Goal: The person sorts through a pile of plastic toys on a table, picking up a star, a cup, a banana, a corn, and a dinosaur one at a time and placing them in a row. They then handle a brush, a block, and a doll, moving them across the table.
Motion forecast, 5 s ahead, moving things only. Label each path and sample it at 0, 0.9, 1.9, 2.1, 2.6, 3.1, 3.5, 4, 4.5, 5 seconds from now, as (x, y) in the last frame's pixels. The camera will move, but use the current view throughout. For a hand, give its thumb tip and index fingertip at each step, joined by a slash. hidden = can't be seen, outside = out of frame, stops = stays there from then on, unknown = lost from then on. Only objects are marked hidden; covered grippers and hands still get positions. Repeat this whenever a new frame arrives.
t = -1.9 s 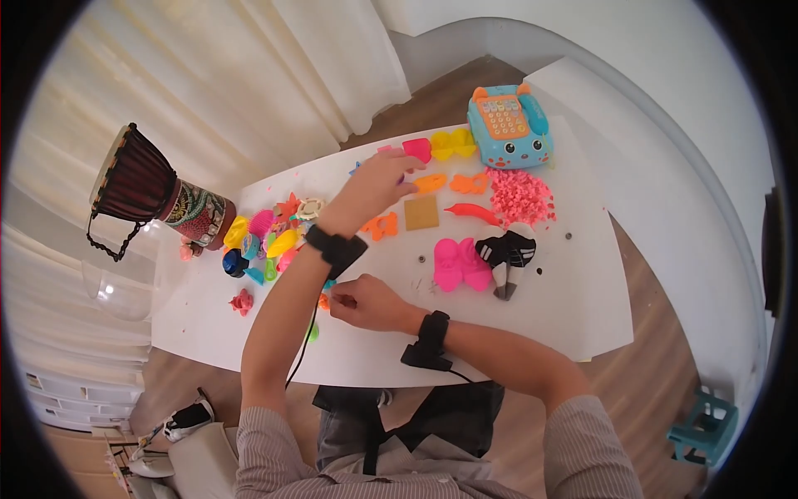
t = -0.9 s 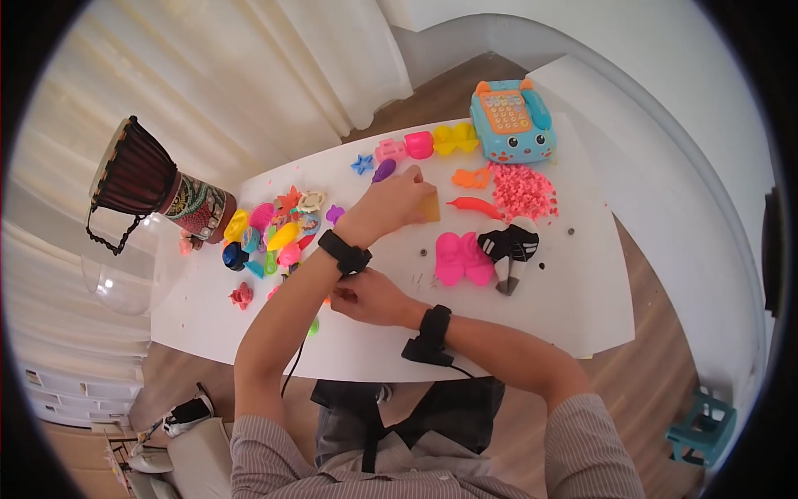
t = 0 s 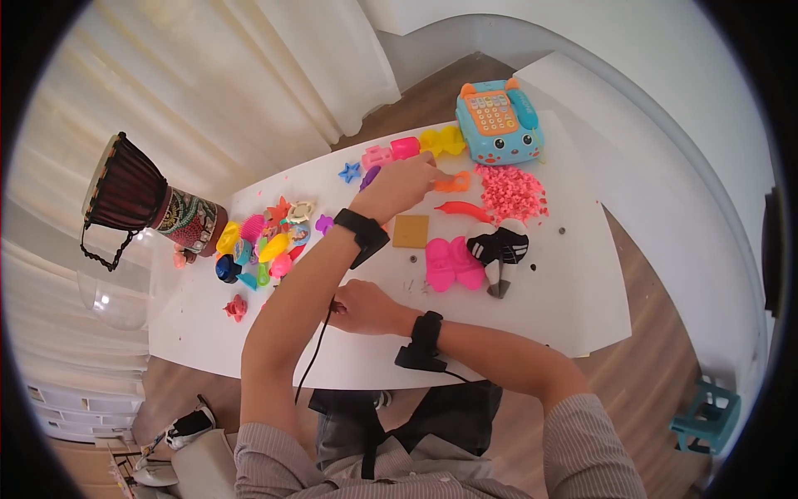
purple toy eggplant: (370, 176) (370, 176) (369, 178) (353, 181) (340, 221) (252, 244) (224, 290) (249, 300) stops
orange oval toy bread: hidden (385, 209) (385, 209) (385, 209) (385, 209) (350, 236) (313, 265) (269, 281) (243, 310) (243, 310)
orange dinosaur-shaped mold: hidden (366, 210) (402, 187) stops
left hand: (428, 190)/(450, 179) (363, 221)/(366, 200) (378, 194)/(376, 169) (373, 210)/(375, 186) (353, 233)/(354, 209) (273, 241)/(264, 225) (241, 289)/(225, 276) (257, 303)/(246, 289) (255, 289)/(250, 274) (289, 336)/(275, 316)
right hand: (324, 308)/(339, 314) (326, 311)/(332, 313) (324, 312)/(330, 312) (325, 306)/(331, 305) (360, 251)/(361, 220) (362, 252)/(359, 240) (321, 264)/(323, 242) (303, 253)/(303, 236) (315, 248)/(309, 228) (328, 246)/(325, 214)

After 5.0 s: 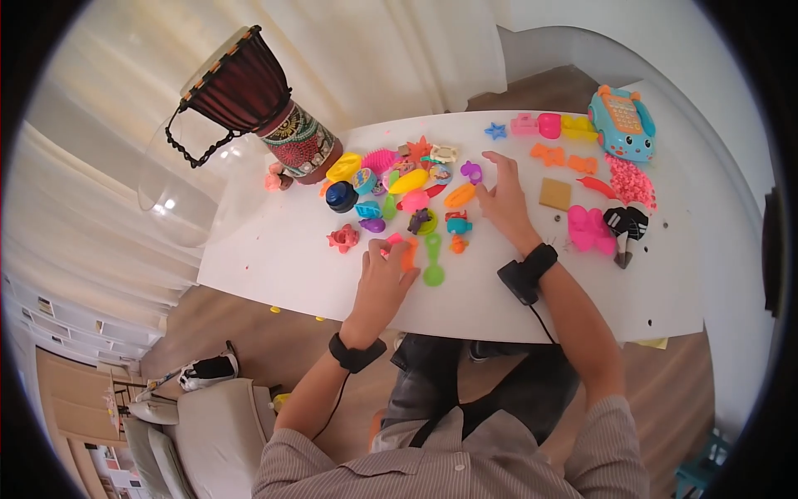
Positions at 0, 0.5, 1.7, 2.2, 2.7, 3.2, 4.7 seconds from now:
orange banana-shaped mold: (410, 254) (411, 251) (472, 179) (510, 164) (510, 152) stops
left hand: (417, 272)/(408, 247) (406, 263)/(406, 248) (453, 190)/(465, 161) (499, 173)/(508, 156) (492, 178)/(496, 158) (304, 187)/(309, 170) (316, 200)/(302, 199)
right hand: (481, 187)/(486, 155) (480, 190)/(474, 174) (476, 186)/(473, 172) (520, 169)/(517, 158) (509, 181)/(509, 167) (490, 184)/(485, 170) (488, 187)/(482, 175)

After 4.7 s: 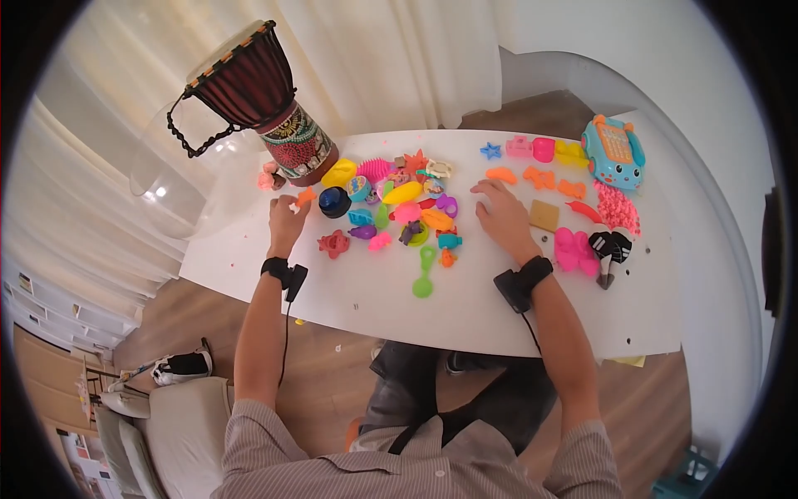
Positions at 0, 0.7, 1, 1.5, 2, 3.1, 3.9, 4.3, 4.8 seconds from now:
orange oval toy bread: (436, 220) (436, 220) (436, 220) (436, 220) (436, 220) (438, 221) (423, 211) (425, 208) (426, 198)
orange star-shaped mold: (305, 196) (474, 174) stops
yellow toy corn: (403, 193) (403, 193) (403, 193) (409, 189) (403, 190) (364, 214) (331, 207) (335, 185) (379, 168)
left hand: (309, 204)/(295, 201) (460, 179)/(457, 170) (452, 183)/(451, 159) (409, 202)/(410, 178) (406, 203)/(396, 172) (375, 219)/(354, 209) (346, 201)/(336, 199) (354, 177)/(341, 173) (397, 173)/(377, 162)
right hand: (480, 205)/(475, 193) (486, 200)/(478, 182) (481, 200)/(475, 182) (479, 203)/(474, 184) (468, 213)/(463, 198) (453, 234)/(451, 216) (441, 231)/(436, 222) (431, 235)/(434, 229) (444, 219)/(442, 206)

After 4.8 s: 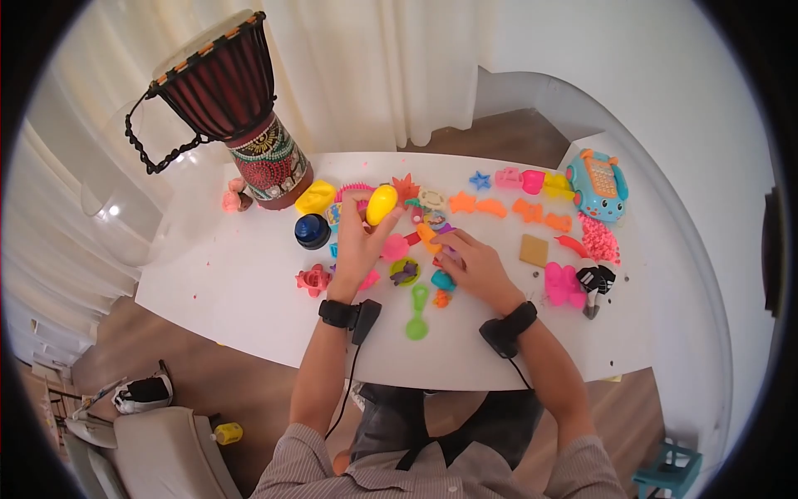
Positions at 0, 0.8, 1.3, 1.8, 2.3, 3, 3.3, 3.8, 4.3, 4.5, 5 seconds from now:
orange oval toy bread: (429, 238) (451, 237) (455, 228) (455, 239) (473, 245) (457, 252) (462, 243) (448, 258) (445, 249) (443, 250) (443, 262)
yellow toy corn: (382, 205) (396, 217) (413, 221) (429, 235) (430, 233) (434, 238) (429, 237) (435, 237) (431, 233) (427, 236) (422, 258)
left hand: (398, 210)/(374, 195) (397, 220)/(387, 189) (408, 228)/(406, 194) (426, 247)/(426, 202) (433, 250)/(436, 216) (432, 255)/(437, 222) (428, 258)/(431, 211) (438, 271)/(440, 214) (435, 260)/(432, 210) (432, 259)/(431, 210) (434, 278)/(443, 236)
right hand: (442, 258)/(439, 244) (467, 230)/(458, 224) (476, 227)/(466, 220) (449, 251)/(447, 231) (462, 252)/(463, 230) (449, 261)/(450, 240) (453, 253)/(456, 233) (444, 269)/(448, 244) (444, 264)/(454, 234) (444, 266)/(447, 231) (432, 289)/(439, 234)

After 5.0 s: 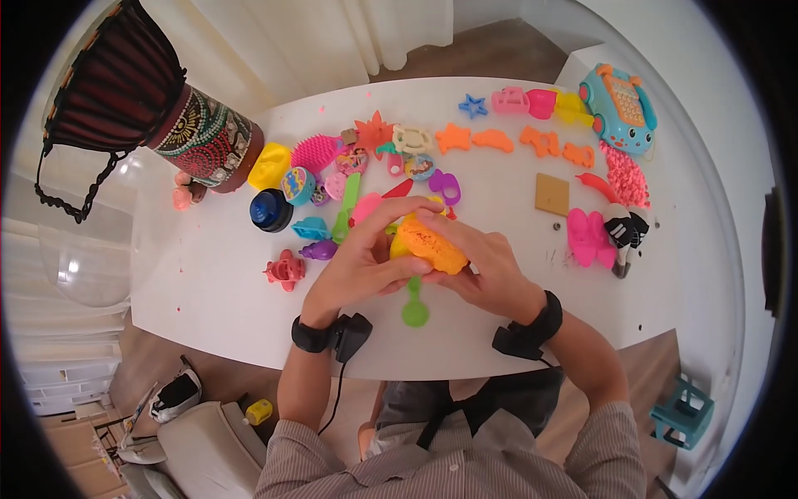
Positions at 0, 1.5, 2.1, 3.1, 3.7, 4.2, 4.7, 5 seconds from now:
orange oval toy bread: (433, 245) (448, 268) (457, 261) (440, 251) (436, 249) (443, 220) (463, 176) (458, 170)
yellow toy corn: (403, 243) (414, 281) (399, 251) (400, 233) (387, 220) (378, 206) (404, 145) (406, 173)
left hand: (424, 269)/(430, 204) (422, 268)/(450, 243) (419, 256)/(434, 240) (435, 272)/(430, 187) (409, 233)/(416, 186) (391, 241)/(397, 163) (424, 185)/(399, 107) (431, 208)/(405, 134)
right hand: (423, 281)/(421, 211) (434, 297)/(449, 249) (439, 287)/(448, 262) (437, 255)/(443, 234) (423, 268)/(429, 224) (436, 234)/(425, 206) (477, 175)/(448, 162) (471, 172)/(446, 160)

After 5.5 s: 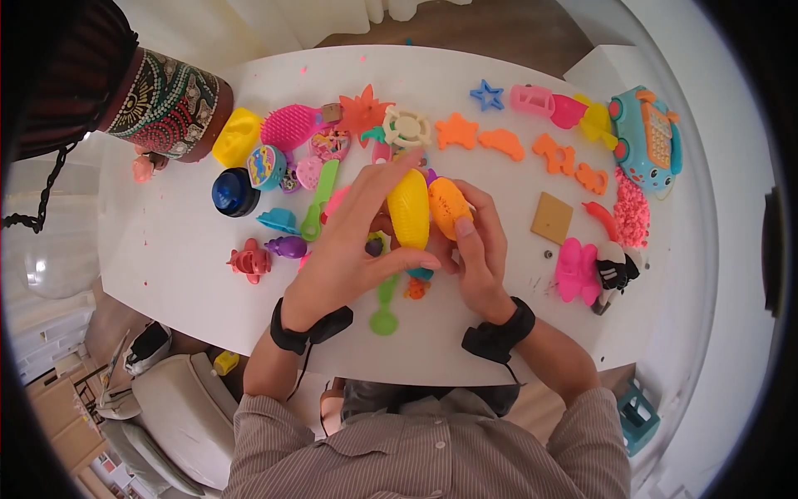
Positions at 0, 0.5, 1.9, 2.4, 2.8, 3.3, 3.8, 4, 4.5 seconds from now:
orange oval toy bread: (449, 208) (448, 224) (454, 224) (462, 207) (433, 239) (454, 207) (457, 209) (464, 194) (498, 204)
yellow toy corn: (408, 210) (409, 213) (400, 220) (419, 220) (411, 208) (416, 217) (425, 213) (408, 190) (403, 197)
left hand: (436, 267)/(418, 154) (421, 238)/(405, 154) (410, 228)/(407, 205) (412, 225)/(422, 184) (405, 219)/(418, 184) (407, 217)/(419, 190) (414, 233)/(421, 181) (401, 218)/(397, 168) (397, 222)/(391, 172)
right hand: (462, 218)/(447, 180) (460, 230)/(443, 182) (441, 245)/(445, 188) (455, 224)/(444, 177) (431, 247)/(427, 200) (457, 223)/(449, 185) (443, 229)/(450, 193) (462, 204)/(476, 183) (503, 197)/(509, 194)

